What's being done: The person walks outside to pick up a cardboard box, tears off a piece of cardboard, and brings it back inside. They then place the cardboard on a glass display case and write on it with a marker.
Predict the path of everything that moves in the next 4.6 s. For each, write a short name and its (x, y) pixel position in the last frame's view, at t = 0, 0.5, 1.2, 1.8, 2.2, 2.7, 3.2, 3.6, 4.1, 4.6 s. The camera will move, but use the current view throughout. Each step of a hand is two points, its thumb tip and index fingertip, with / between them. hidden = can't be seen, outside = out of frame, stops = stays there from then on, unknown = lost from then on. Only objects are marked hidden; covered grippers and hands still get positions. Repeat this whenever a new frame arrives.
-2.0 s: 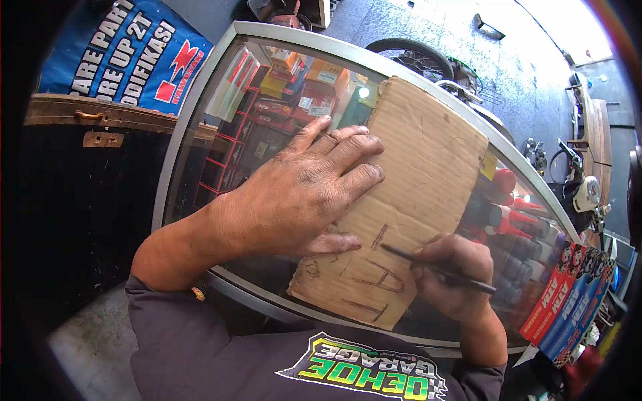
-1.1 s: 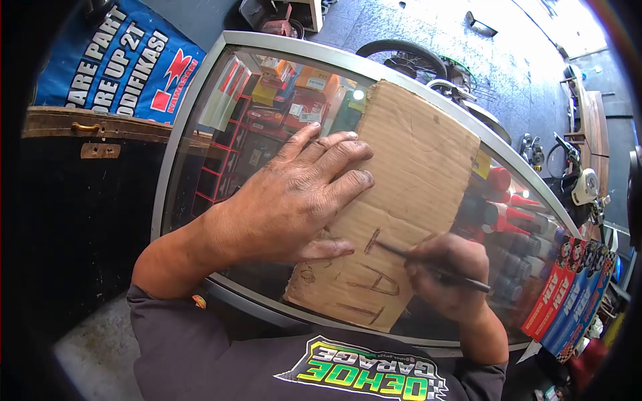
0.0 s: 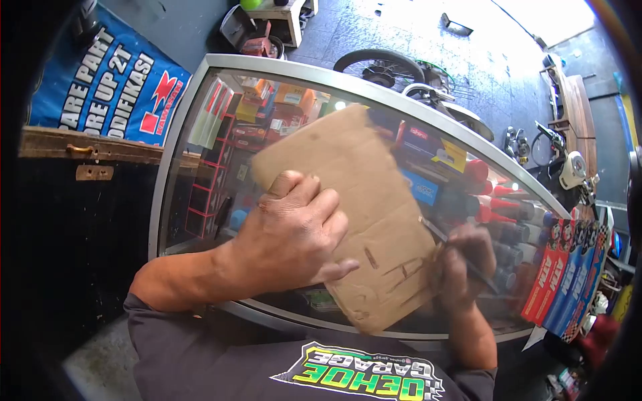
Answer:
brown cardboard piece: (356, 213) (350, 214) (367, 207) (369, 206) (370, 206) (372, 209) (367, 211) (368, 205) stops
black marker pen: (460, 256) (425, 275) (432, 263) (432, 242) (432, 241) (436, 245) (461, 253) (436, 267) (446, 253) (441, 259)
left hand: (342, 265)/(316, 222) (336, 277)/(337, 219) (321, 245)/(345, 200) (334, 250)/(351, 200) (331, 250)/(350, 201) (334, 254)/(351, 197) (349, 257)/(352, 203) (348, 272)/(352, 223) stops
right hand: (448, 247)/(455, 239) (406, 271)/(414, 261) (420, 261)/(424, 250) (412, 242)/(414, 233) (410, 241)/(413, 231) (413, 245)/(418, 234) (450, 245)/(457, 235) (419, 264)/(428, 254) (424, 253)/(430, 243) (430, 250)/(435, 242)

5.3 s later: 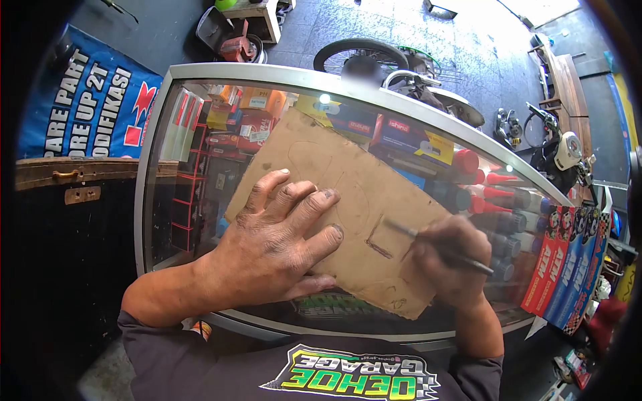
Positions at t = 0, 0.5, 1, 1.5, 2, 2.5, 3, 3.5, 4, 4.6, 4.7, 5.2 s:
brown cardboard piece: (348, 209) (350, 209) (349, 209) (350, 210) (350, 210) (350, 210) (349, 210) (348, 210) (365, 219) (364, 221) (362, 221) (353, 212)
black marker pen: (439, 248) (444, 238) (430, 258) (443, 240) (444, 239) (445, 237) (448, 234) (440, 249) (526, 209) (506, 221) (504, 225) (464, 262)
left hand: (328, 282)/(326, 236) (329, 283)/(325, 236) (328, 282)/(324, 234) (329, 283)/(325, 233) (329, 282)/(325, 235) (330, 283)/(324, 235) (329, 283)/(325, 234) (329, 283)/(325, 234) (340, 290)/(340, 229) (317, 261)/(319, 174) (315, 263)/(321, 175) (306, 256)/(301, 158)
right hand: (413, 253)/(416, 243) (425, 231)/(431, 219) (415, 247)/(421, 237) (416, 243)/(422, 229) (423, 233)/(428, 224) (425, 231)/(430, 223) (424, 238)/(429, 227) (425, 236)/(431, 225) (527, 200)/(522, 191) (503, 215)/(502, 205) (499, 219)/(498, 209) (445, 260)/(449, 251)

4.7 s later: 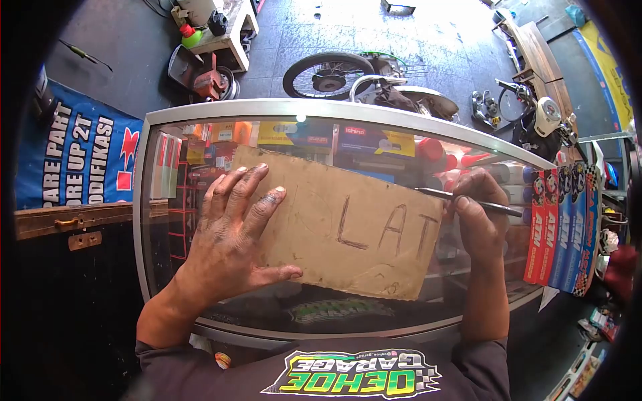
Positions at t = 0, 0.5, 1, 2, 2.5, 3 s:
brown cardboard piece: (327, 224) (317, 217) (317, 216) (312, 214) (310, 233) (285, 239)
black marker pen: (468, 202) (435, 245) (426, 250) (436, 238) (398, 240) (419, 195)
left hand: (294, 269)/(281, 190) (284, 263)/(263, 178) (282, 264)/(261, 178) (281, 260)/(259, 180) (288, 275)/(280, 195) (256, 251)/(237, 162)
right hand: (462, 196)/(460, 187) (415, 247)/(417, 238) (407, 253)/(409, 244) (420, 238)/(423, 227) (383, 238)/(383, 224) (408, 188)/(409, 178)

